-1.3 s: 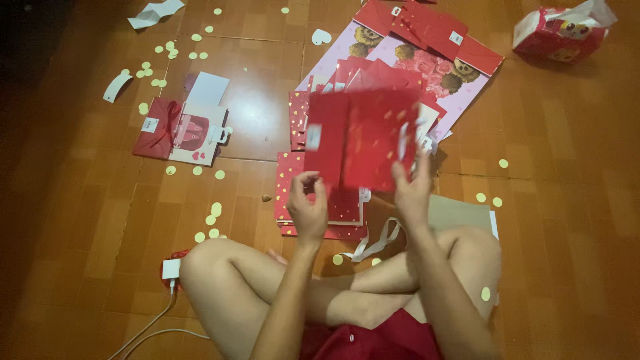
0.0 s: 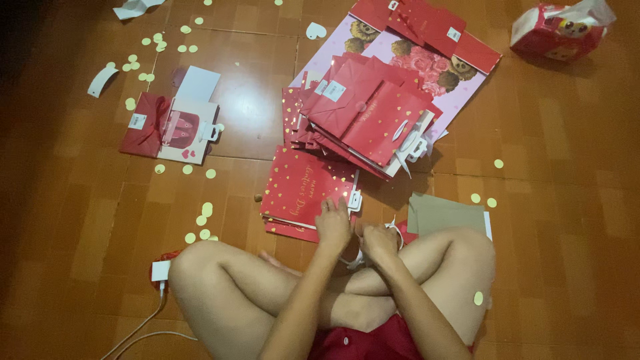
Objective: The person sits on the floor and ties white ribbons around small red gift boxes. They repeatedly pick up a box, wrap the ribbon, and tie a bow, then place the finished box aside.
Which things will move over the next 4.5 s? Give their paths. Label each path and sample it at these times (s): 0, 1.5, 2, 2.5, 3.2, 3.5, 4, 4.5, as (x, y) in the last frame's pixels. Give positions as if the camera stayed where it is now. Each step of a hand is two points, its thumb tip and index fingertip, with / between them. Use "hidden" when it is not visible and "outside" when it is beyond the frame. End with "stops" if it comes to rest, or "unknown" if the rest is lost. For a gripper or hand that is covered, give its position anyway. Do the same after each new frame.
red gift bag with gold hearts: (308, 188) (315, 202) (313, 201) (307, 199) (308, 199) (310, 197) stops
white ribbon: (356, 259) (349, 250) (350, 248) (361, 224) (364, 227) stops
left hand: (351, 217)/(338, 196) (345, 213)/(346, 215) (343, 214)/(343, 211) (322, 201)/(325, 199) (335, 203)/(335, 202) (339, 204)/(339, 203) (341, 204)/(341, 202) (344, 207)/(343, 206)
right hand: (361, 239)/(362, 237) (354, 219)/(354, 215) (350, 214)/(353, 207) (374, 205)/(377, 199) (399, 218)/(400, 216) (406, 219)/(409, 211) (403, 243)/(412, 214) (397, 198)/(409, 195)

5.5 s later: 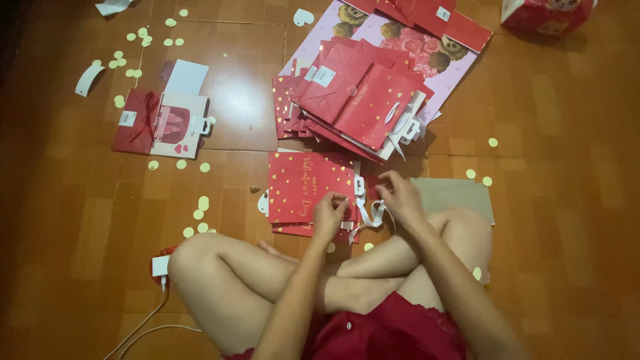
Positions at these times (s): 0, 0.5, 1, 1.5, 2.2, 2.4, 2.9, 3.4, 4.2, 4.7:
red gift bag with gold hearts: (311, 188) (308, 189) (308, 190) (307, 189) (305, 190) (305, 190) (304, 190) (308, 195) (305, 200) (305, 204)
white ribbon: (364, 213) (356, 230) (348, 224) (350, 223) (351, 215) (351, 215) (350, 218) (338, 204) (339, 212) (339, 216)
small red gift tag: (377, 189) (348, 207) (343, 211) (345, 213) hidden hidden hidden hidden hidden hidden
left hand: (345, 201)/(342, 198) (343, 196)/(344, 193) (344, 200)/(345, 196) (346, 198)/(348, 203) (337, 203)/(340, 190) (344, 197)/(344, 190) (334, 196)/(334, 192) (330, 189)/(333, 185) (336, 193)/(334, 192) (337, 196)/(335, 194)
right hand: (376, 189)/(380, 181) (351, 199)/(352, 204) (349, 199)/(351, 205) (351, 203)/(352, 199) (352, 193)/(350, 195) (353, 191)/(349, 187) (350, 195)/(352, 184) (339, 209)/(339, 201) (349, 205)/(349, 182) (349, 204)/(344, 192)

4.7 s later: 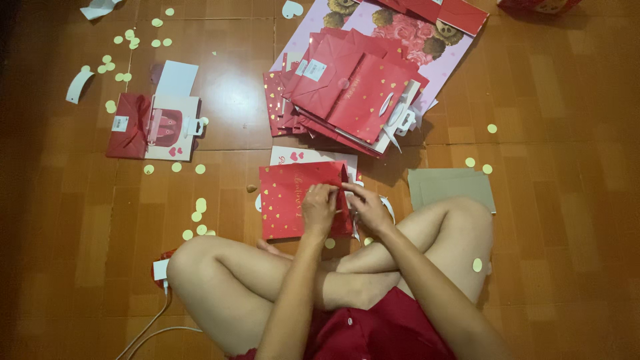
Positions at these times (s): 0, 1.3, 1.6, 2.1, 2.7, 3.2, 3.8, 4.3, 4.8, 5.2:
red gift bag with gold hearts: (304, 200) (298, 202) (301, 200) (321, 171) (337, 181) (312, 204) (309, 198) (302, 179) (302, 196) (304, 195)
white ribbon: (339, 211) (337, 202) (343, 210) hidden hidden (334, 231) hidden hidden hidden hidden
left hand: (335, 190)/(334, 189) (325, 188)/(320, 198) (335, 190)/(327, 199) (345, 206)/(334, 211) (331, 187)/(324, 179) (316, 189)/(314, 177) (344, 202)/(337, 172) (319, 186)/(317, 169) (342, 192)/(326, 182) (340, 197)/(331, 189)
right hand: (349, 198)/(343, 186) (351, 208)/(346, 207) (350, 210)/(345, 194) (346, 223)/(345, 220) (363, 213)/(352, 199) (359, 212)/(335, 185) (340, 233)/(333, 215) (356, 184)/(349, 189) (343, 211)/(336, 202) (352, 238)/(350, 229)

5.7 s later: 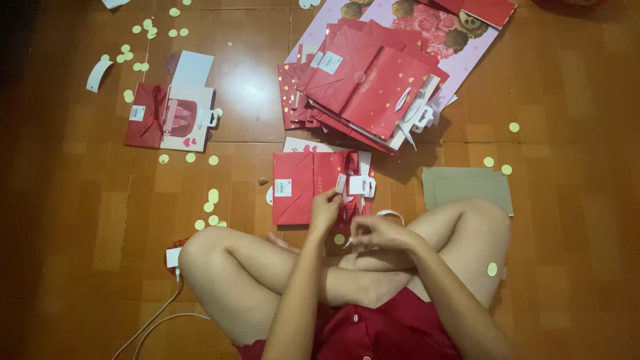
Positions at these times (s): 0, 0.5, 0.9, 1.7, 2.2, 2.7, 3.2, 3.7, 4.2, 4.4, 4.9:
white ribbon: (385, 215) (363, 226) (363, 227) (349, 199) (355, 198) (351, 197) (344, 185) (335, 181) (333, 183) stops
left hand: (340, 193)/(342, 189) (340, 198)/(344, 195) (340, 198)/(344, 193) (342, 198)/(345, 194) (345, 199)/(347, 193) (346, 195)/(345, 193) (326, 175)/(327, 174) (309, 168)/(310, 162) stops
right hand: (353, 243)/(355, 239) (354, 195)/(354, 194) (354, 196)/(355, 195) (353, 200)/(352, 196) (353, 197)/(354, 193) (354, 188)/(356, 186) (354, 191)/(363, 175) (357, 195)/(353, 184) (354, 191)/(351, 198) (353, 191)/(350, 193) (353, 196)/(354, 201)

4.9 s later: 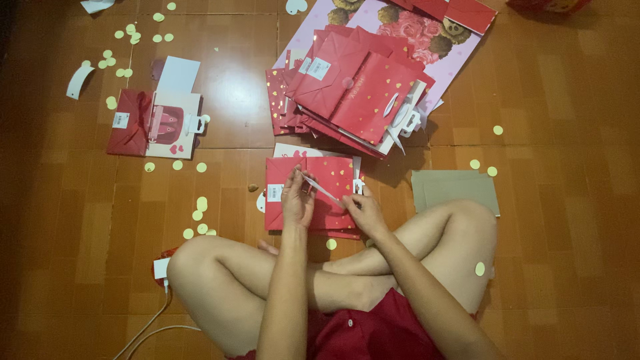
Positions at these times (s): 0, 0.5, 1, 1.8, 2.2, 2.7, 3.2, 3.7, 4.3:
red gift bag with gold hearts: (310, 194) (309, 196) (307, 202) (309, 201) (309, 202) (309, 203) (312, 204) (312, 202) (365, 95)
white ribbon: (324, 191) (339, 217) (339, 219) (338, 227) (344, 207) (348, 205) (346, 211) (337, 201) (415, 93)
left hand: (297, 172)/(299, 166) (333, 188)/(331, 184) (335, 192)/(333, 190) (348, 197)/(344, 195) (338, 193)/(333, 194) (333, 190)/(329, 198) (336, 192)/(328, 199) (322, 187)/(316, 195) (319, 181)/(321, 171)
right hand: (344, 199)/(345, 204) (346, 204)/(351, 177) (345, 205)/(342, 185) (350, 193)/(347, 193) (355, 191)/(354, 189) (369, 191)/(365, 191) (346, 195)/(338, 201) (349, 210)/(353, 179) (409, 127)/(444, 106)

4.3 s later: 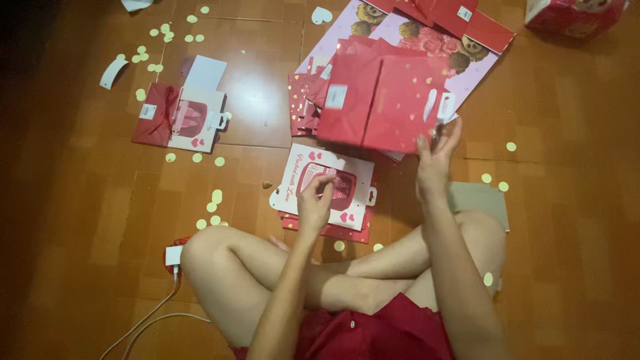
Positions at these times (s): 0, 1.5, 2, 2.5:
white ribbon: (430, 105) (416, 117) stops
white heart-shaped tag: (276, 199) (321, 198) (368, 189) hidden
left hand: (330, 185)/(333, 175) (315, 194)/(311, 179) (353, 217)/(352, 193) (347, 212)/(339, 188)
right hand: (422, 138)/(458, 119) (347, 207)/(345, 194) (364, 203)/(364, 196) (355, 208)/(354, 185)

